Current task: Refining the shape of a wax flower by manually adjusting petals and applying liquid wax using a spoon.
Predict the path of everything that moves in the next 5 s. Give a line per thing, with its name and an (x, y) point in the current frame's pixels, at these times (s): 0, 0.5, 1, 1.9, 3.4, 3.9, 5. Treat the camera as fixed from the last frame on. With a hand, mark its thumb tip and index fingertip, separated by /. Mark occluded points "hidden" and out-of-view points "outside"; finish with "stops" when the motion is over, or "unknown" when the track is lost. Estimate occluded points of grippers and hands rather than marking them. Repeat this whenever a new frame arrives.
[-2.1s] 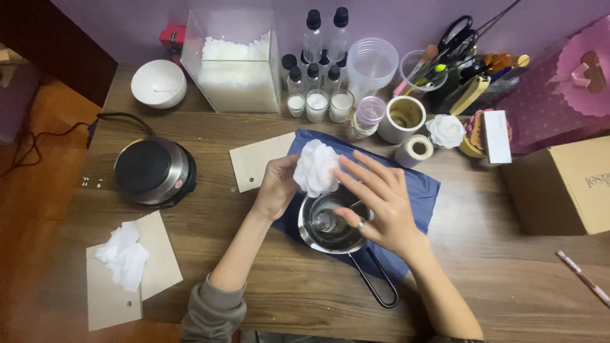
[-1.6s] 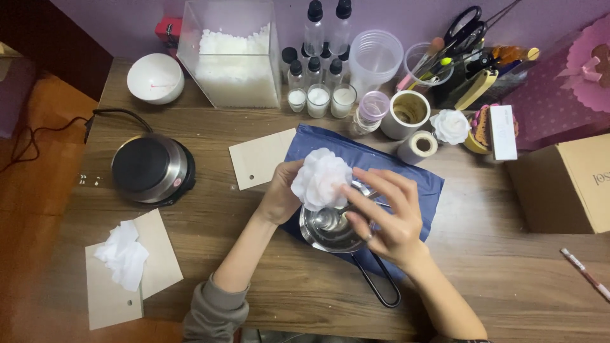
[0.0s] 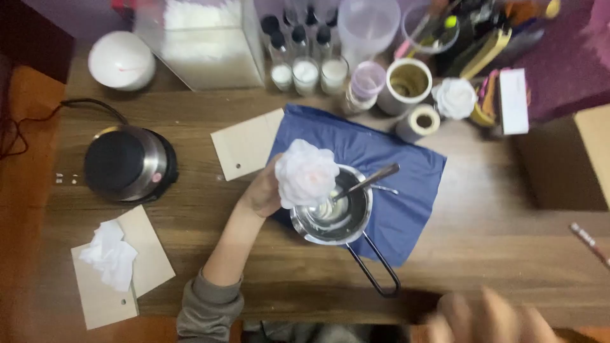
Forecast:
white wax flower with wick: (306, 174) (297, 179) (307, 176) (318, 168) (336, 179) (336, 180) (346, 180)
left hand: (295, 180)/(310, 170) (286, 185)/(309, 174) (294, 174)/(311, 165) (316, 179)/(312, 155) (333, 198)/(341, 194) (336, 198)/(344, 195) (338, 193)/(346, 197)

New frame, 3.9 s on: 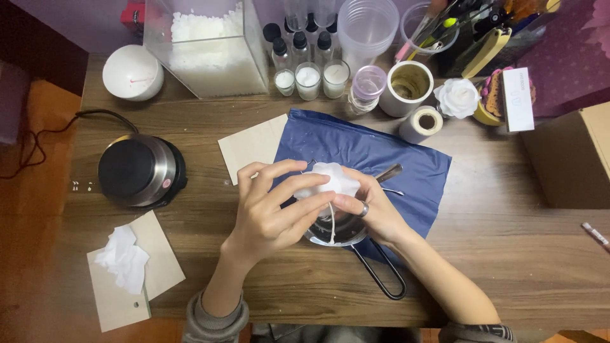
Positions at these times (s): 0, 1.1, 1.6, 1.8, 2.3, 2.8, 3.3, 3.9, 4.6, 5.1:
white wax flower with wick: (328, 183) (337, 183) (336, 184) (337, 184) (348, 185) (335, 188) (338, 184) (340, 176) (333, 174) (338, 189)
left hand: (327, 201)/(334, 198) (328, 196)/(336, 200) (329, 201)/(336, 207) (327, 201)/(338, 207) (329, 204)/(329, 195) (327, 209)/(315, 140) (339, 212)/(336, 162) (329, 178)/(331, 148) (325, 181)/(324, 160) (344, 203)/(341, 169)
right hand: (329, 197)/(319, 173) (336, 198)/(330, 178) (337, 202)/(330, 182) (337, 200)/(331, 179) (347, 200)/(343, 177) (345, 196)/(327, 182) (340, 203)/(335, 175) (344, 195)/(350, 143) (345, 196)/(364, 178) (353, 210)/(350, 208)

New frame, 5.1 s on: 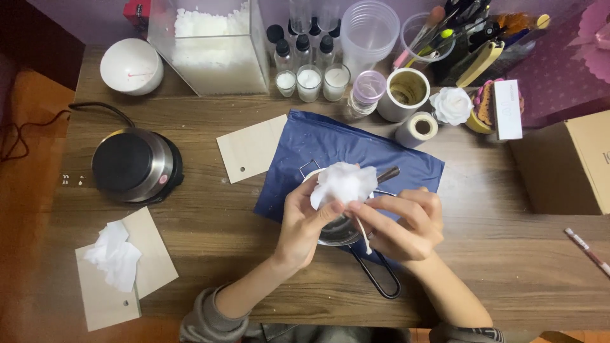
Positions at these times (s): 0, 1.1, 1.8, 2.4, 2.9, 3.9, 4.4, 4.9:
white wax flower with wick: (343, 186) (343, 187) (342, 190) (346, 193) (345, 193) (338, 193) stops
left hand: (349, 199)/(345, 167) (349, 199)/(345, 171) (346, 201)/(349, 183) (352, 202)/(354, 188) (348, 196)/(352, 194) (333, 201)/(340, 167) (333, 203)/(342, 169) (325, 205)/(335, 165)

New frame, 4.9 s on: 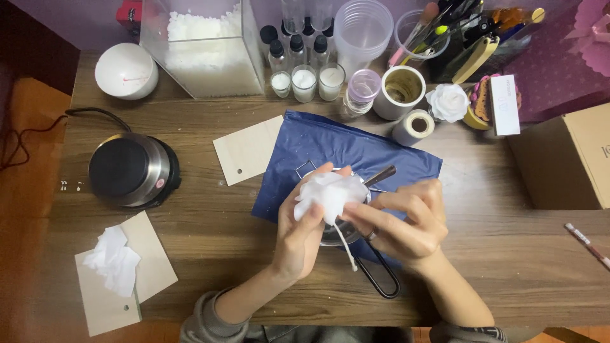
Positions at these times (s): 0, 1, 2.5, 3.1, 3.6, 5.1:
white wax flower with wick: (331, 196) (331, 218) (303, 177) (329, 200) (330, 214) (347, 233)
left hand: (319, 205)/(330, 165) (325, 236)/(331, 186) (283, 173)/(307, 152) (322, 213)/(335, 169) (327, 229)/(332, 187) (333, 267)/(343, 240)
right hand: (355, 210)/(349, 207) (356, 238)/(353, 229) (341, 220)/(336, 219) (350, 223)/(346, 212) (350, 235)/(351, 225) (348, 242)/(354, 240)

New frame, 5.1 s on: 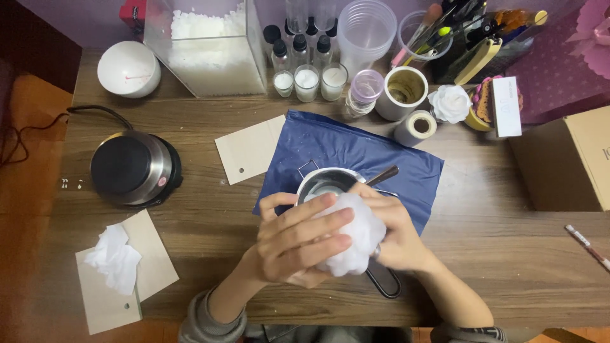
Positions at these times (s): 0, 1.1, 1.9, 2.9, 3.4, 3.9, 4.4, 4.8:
white wax flower with wick: (351, 233) (355, 219) (365, 218) (360, 217) (356, 217) (355, 215) (347, 179) (332, 182)
left hand: (337, 267)/(347, 240) (343, 255)/(336, 175) (341, 237)/(336, 172) (353, 256)/(347, 243) (343, 249)/(343, 247) (338, 244)/(341, 240) (363, 230)/(331, 163) (337, 205)/(326, 162)
right hand: (352, 242)/(357, 240) (361, 226)/(350, 222) (364, 225)/(353, 216) (355, 227)/(351, 213) (354, 226)/(341, 213) (351, 223)/(347, 211) (352, 196)/(359, 174) (342, 195)/(346, 181)

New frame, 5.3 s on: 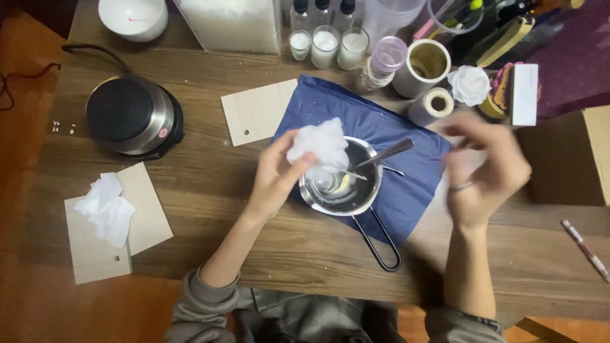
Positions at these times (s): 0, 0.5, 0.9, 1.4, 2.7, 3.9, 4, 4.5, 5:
white wax flower with wick: (319, 147) (295, 138) (298, 141) (309, 150) (318, 157) stops
long metal spoon: (366, 163) (364, 165) (365, 162) (395, 160) (401, 161) (400, 180) (398, 183) (384, 198) (418, 186)
left hand: (313, 154)/(313, 131) (289, 147)/(291, 127) (305, 160)/(285, 121) (314, 164)/(300, 131) (324, 170)/(314, 141) (325, 169)/(312, 144) (325, 170)/(312, 144) (323, 171)/(311, 146) (319, 171)/(302, 139)
right hand: (439, 147)/(445, 119) (390, 143)/(385, 137) (399, 131)/(384, 142) (448, 122)/(430, 135) (471, 146)/(446, 157) (461, 188)/(433, 190) (458, 195)/(432, 195) (430, 240)/(409, 224) (491, 244)/(465, 230)

